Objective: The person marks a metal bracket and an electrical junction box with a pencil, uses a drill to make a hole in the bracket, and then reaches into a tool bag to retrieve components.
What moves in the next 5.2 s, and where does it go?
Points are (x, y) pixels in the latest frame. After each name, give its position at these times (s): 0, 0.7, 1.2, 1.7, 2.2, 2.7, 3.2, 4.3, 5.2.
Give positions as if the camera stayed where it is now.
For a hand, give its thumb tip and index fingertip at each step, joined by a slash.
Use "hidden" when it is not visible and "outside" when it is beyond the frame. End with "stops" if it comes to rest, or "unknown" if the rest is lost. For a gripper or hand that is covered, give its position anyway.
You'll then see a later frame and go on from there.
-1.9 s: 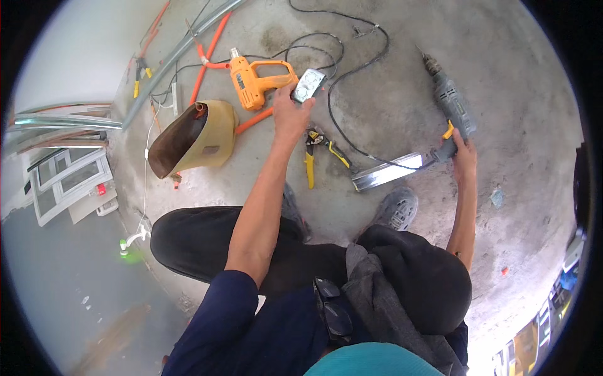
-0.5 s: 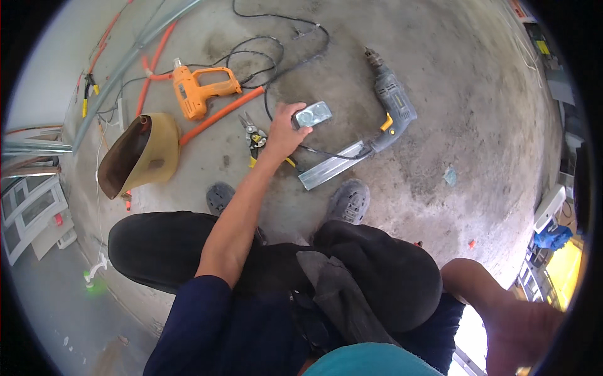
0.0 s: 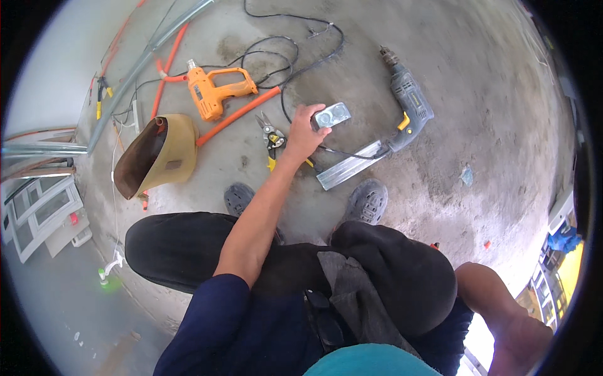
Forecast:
metal electrical junction box: (332, 116) (325, 118) (328, 117) (328, 117) (328, 117) (328, 117) (328, 117) (328, 117) (288, 40)
short metal channel bracket: (351, 164) (351, 164) (354, 163) (344, 164) (308, 144) (281, 86) (183, 64) (320, 65) (343, 81)
yellow pencil: hidden hidden (368, 155) (377, 156) (385, 111) (350, 52) (293, 28) (388, 39) (401, 44)
left hand: (328, 128)/(321, 104) (323, 131)/(316, 105) (349, 178)/(336, 156) (314, 171)/(319, 154) (266, 120)/(278, 113) (233, 79)/(239, 70) (179, 83)/(144, 82) (288, 77)/(277, 63) (300, 63)/(284, 37)

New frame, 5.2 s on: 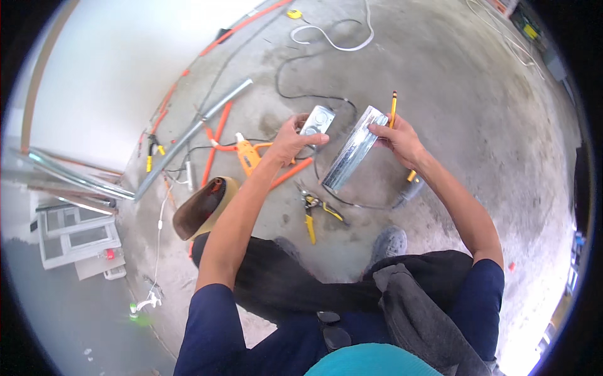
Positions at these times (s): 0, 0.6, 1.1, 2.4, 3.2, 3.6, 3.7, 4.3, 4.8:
metal electrical junction box: (317, 122) (231, 118) (256, 148) (258, 146) (269, 166) (280, 169) (284, 170) (264, 154) (276, 153)
short metal channel bracket: (355, 149) (300, 154) (298, 160) (300, 154) (331, 154) (330, 161) (330, 162) (289, 150) (293, 151)
yellow pencil: (393, 111) (327, 100) (328, 97) (335, 96) hidden hidden hidden (329, 137) (324, 111)
left hand: (326, 138)/(313, 118) (267, 131)/(239, 89) (280, 173)/(260, 113) (252, 131)/(267, 109) (261, 134)/(284, 120) (275, 135)/(301, 126) (278, 136)/(305, 129) (274, 135)/(288, 131) (291, 140)/(293, 134)
right hand: (370, 124)/(375, 121) (310, 111)/(310, 109) (304, 116)/(306, 109) (309, 114)/(324, 108) (296, 177)/(293, 182) (297, 178)/(295, 186) (296, 177)/(294, 185) (317, 141)/(309, 145) (301, 125)/(307, 124)

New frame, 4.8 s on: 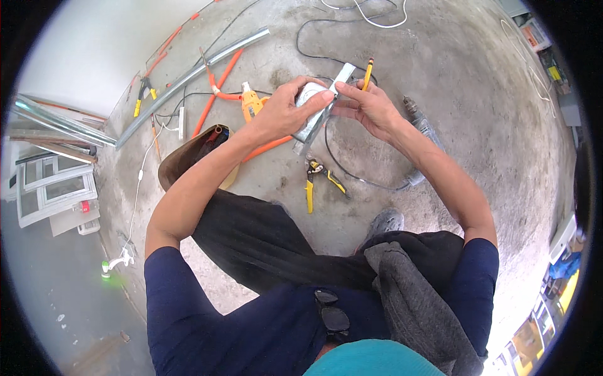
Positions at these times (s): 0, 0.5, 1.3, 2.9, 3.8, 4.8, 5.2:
metal electrical junction box: (312, 105) (315, 103) (300, 102) (305, 92) (311, 99) (324, 86) (319, 87)
short metal channel bracket: (325, 108) (333, 112) (323, 110) (337, 100) (331, 101) (338, 90) (333, 93)
yellow pencil: (367, 76) (373, 82) (357, 82) (367, 71) (369, 71) (384, 68) (379, 67)
left hand: (331, 96)/(329, 91) (331, 87)/(330, 84) (306, 72)/(314, 86) (315, 73)/(318, 87) (326, 88)/(329, 95) (336, 75)/(344, 81) (332, 74)/(341, 82)
right hand: (341, 83)/(343, 84) (343, 86)/(343, 91) (317, 97)/(340, 90) (323, 89)/(345, 82) (332, 92)/(357, 80) (356, 84)/(369, 74) (346, 88)/(368, 72)

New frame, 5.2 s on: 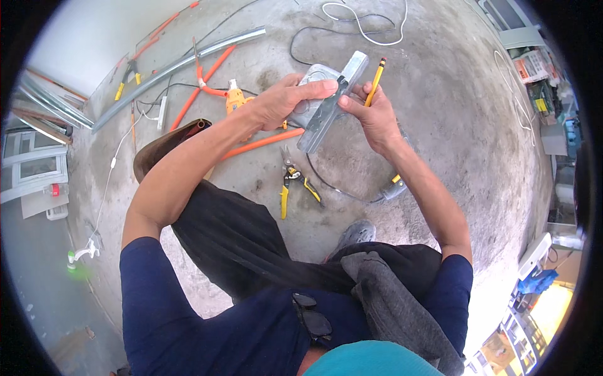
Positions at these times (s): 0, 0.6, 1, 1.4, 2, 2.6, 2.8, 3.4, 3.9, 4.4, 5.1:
metal electrical junction box: (316, 94) (311, 95) (318, 92) (317, 109) (322, 101) (261, 76) (272, 84) (297, 108) (300, 126) (308, 112) (312, 109)
short metal channel bracket: (333, 102) (330, 100) (353, 70) (372, 71) (390, 63) (358, 88) (344, 102) (320, 169) stops
yellow pencil: (375, 83) (373, 84) (381, 71) (412, 60) (423, 64) (397, 64) (381, 68) (345, 106) (345, 86) (349, 83) (354, 87)
left hand: (332, 83)/(337, 91) (329, 84)/(333, 93) (331, 112)/(332, 87) (321, 142)/(336, 86) (327, 135)/(338, 77) (238, 30)/(311, 50) (247, 28)/(310, 58) (297, 68)/(327, 97) (316, 86)/(343, 115) (312, 138)/(313, 107) (311, 130)/(316, 94)
right hand: (339, 98)/(363, 86) (338, 101)/(361, 88) (340, 99)/(366, 73) (358, 101)/(395, 71) (362, 90)/(403, 73) (380, 57)/(364, 55) (356, 69)/(351, 72) (319, 132)/(337, 113) (317, 139)/(332, 99) (313, 123)/(335, 95) (311, 121)/(342, 100)

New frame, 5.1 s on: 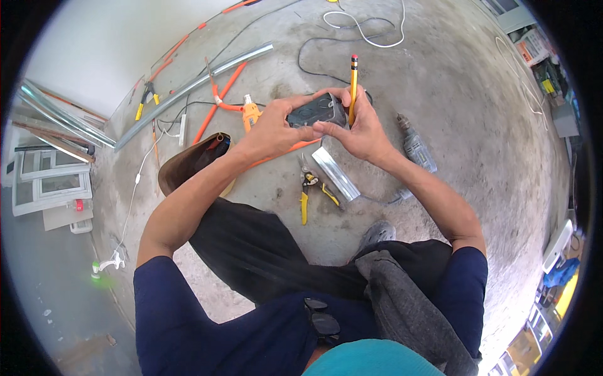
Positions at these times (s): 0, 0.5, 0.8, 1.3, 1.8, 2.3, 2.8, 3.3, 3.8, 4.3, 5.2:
metal electrical junction box: (318, 114) (318, 124) (326, 113) (340, 85) (339, 91) (307, 127) (280, 105) (277, 106) (299, 108) (330, 112) hidden
short metal channel bracket: (335, 173) (335, 173) (335, 173) (335, 173) (335, 173) (335, 173) (335, 173) (337, 173) (338, 138) (351, 116) (342, 117)
yellow pencil: (353, 89) (350, 103) (372, 92) (415, 64) (410, 63) (342, 92) (346, 133) (339, 151) (363, 118) (382, 103) (372, 101)
left hand: (319, 134)/(321, 101) (322, 141)/(321, 109) (330, 137)/(322, 93) (345, 113)/(322, 52) (333, 123)/(322, 64) (297, 99)/(319, 113) (264, 86)/(284, 97) (262, 96)/(277, 98) (292, 91)/(306, 104) (328, 97)/(335, 103) unknown
right hand: (317, 125)/(345, 102) (320, 132)/(346, 114) (333, 127)/(359, 101) (352, 110)/(392, 73) (355, 110)/(389, 73) (321, 136)/(334, 104) (332, 162)/(346, 146) (335, 178)/(346, 159) (337, 142)/(358, 132) (349, 118)/(368, 108) (342, 121)/(361, 109)

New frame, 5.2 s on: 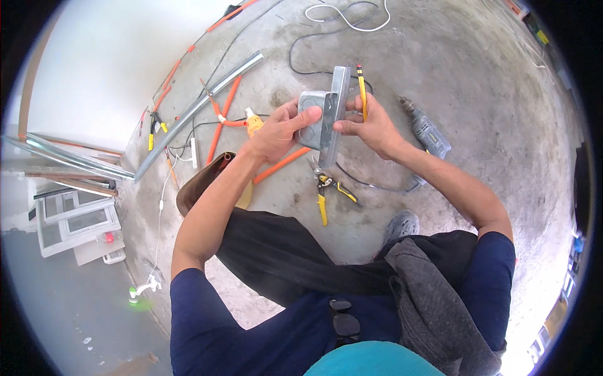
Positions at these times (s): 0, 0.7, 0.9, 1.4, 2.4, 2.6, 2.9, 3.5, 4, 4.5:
yellow pencil: (363, 93) (364, 94) (364, 97) (361, 102) (355, 102) stops
right hand: (336, 121)/(354, 103) (332, 116)/(352, 108) (332, 117)/(351, 111) (330, 124)/(349, 118) (324, 123)/(345, 117) (323, 123)/(344, 118) (324, 124)/(345, 119) (325, 125)/(344, 118) (325, 122)/(344, 114) (324, 120)/(343, 114)

